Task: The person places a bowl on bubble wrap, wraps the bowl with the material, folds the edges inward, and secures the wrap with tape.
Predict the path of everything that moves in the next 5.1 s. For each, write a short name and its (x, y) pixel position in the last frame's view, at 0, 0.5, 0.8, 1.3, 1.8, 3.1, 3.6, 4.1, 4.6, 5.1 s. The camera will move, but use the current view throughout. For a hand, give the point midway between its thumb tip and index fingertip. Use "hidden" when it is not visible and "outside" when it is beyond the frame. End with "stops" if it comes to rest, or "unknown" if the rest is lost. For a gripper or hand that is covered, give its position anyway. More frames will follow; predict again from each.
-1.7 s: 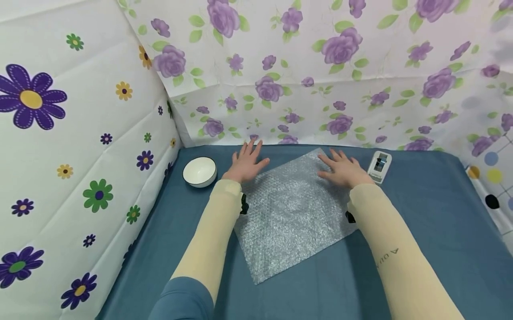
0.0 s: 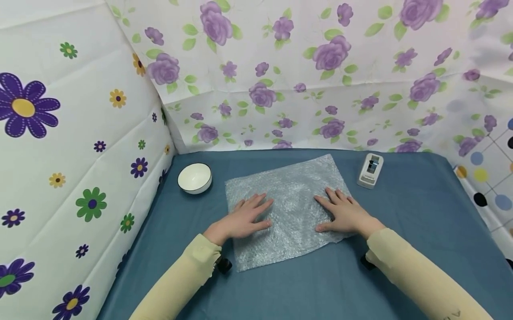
left hand: (268, 210) (268, 216) (267, 218) (263, 220) (261, 220) (219, 193) (176, 179) (183, 182) (187, 184) (188, 185)
right hand: (311, 210) (309, 217) (313, 219) (322, 221) stops

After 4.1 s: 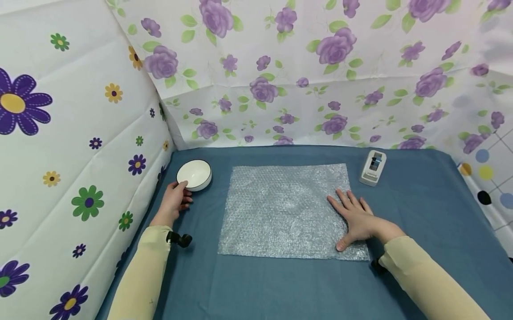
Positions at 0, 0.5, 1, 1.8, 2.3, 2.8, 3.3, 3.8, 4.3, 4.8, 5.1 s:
white bowl with dark rim: (194, 175) (194, 175) (194, 175) (194, 176) (201, 176) (225, 175) (259, 180) (289, 190) (294, 194) stops
left hand: (182, 180) (187, 182) (187, 182) (187, 183) (193, 183) (216, 182) (247, 184) (273, 190) (279, 194) stops

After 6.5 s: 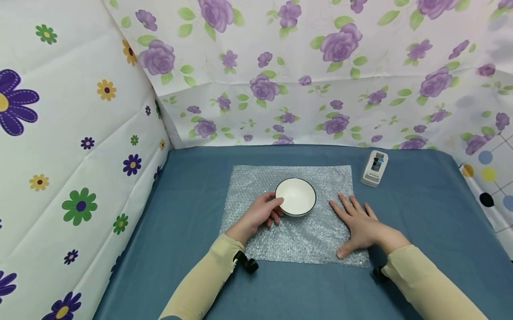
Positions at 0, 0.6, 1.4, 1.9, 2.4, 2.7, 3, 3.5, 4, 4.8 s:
left hand: (280, 197) (257, 181) (248, 184) (267, 213) (265, 220) stops

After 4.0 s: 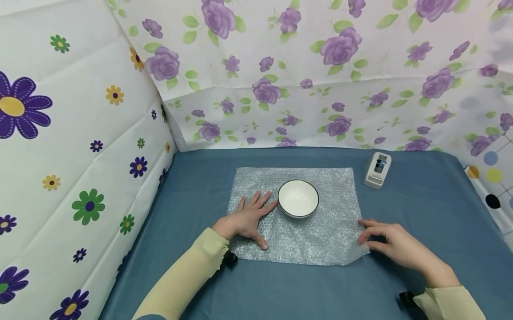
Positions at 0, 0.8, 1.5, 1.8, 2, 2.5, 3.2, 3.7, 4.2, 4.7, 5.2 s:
right hand: (357, 242) (344, 227) (344, 222) (338, 210) (331, 205) (318, 191) (306, 185) (308, 186) (309, 188) (303, 193) (302, 194)

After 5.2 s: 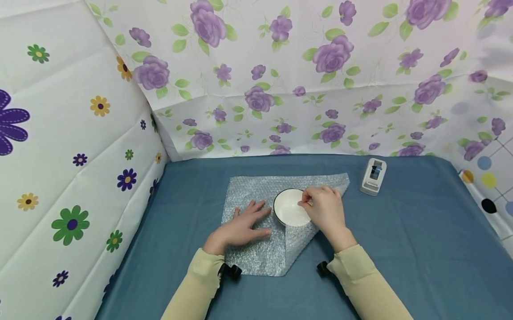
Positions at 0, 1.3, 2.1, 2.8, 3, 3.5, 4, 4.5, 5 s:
left hand: (268, 218) (283, 211) (290, 219) (290, 224) stops
right hand: (298, 202) (298, 193) (297, 195) (296, 192) (304, 185) (332, 173) (338, 174) (341, 175) (348, 169)

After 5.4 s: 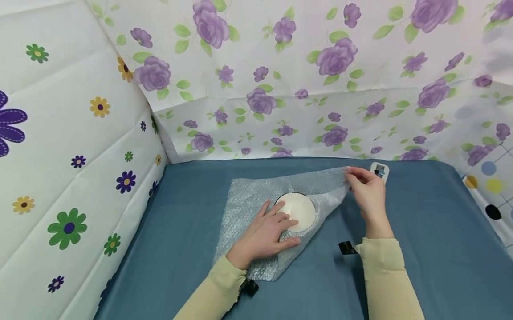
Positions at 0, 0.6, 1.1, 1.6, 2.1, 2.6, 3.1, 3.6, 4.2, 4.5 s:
left hand: (294, 230) (294, 230) (294, 231) (290, 231) (289, 234) (288, 232) (281, 223) stops
right hand: (343, 170) (322, 173) (307, 188) (305, 190) (297, 196) (298, 198) (291, 206) (287, 214) (286, 217) (284, 218)

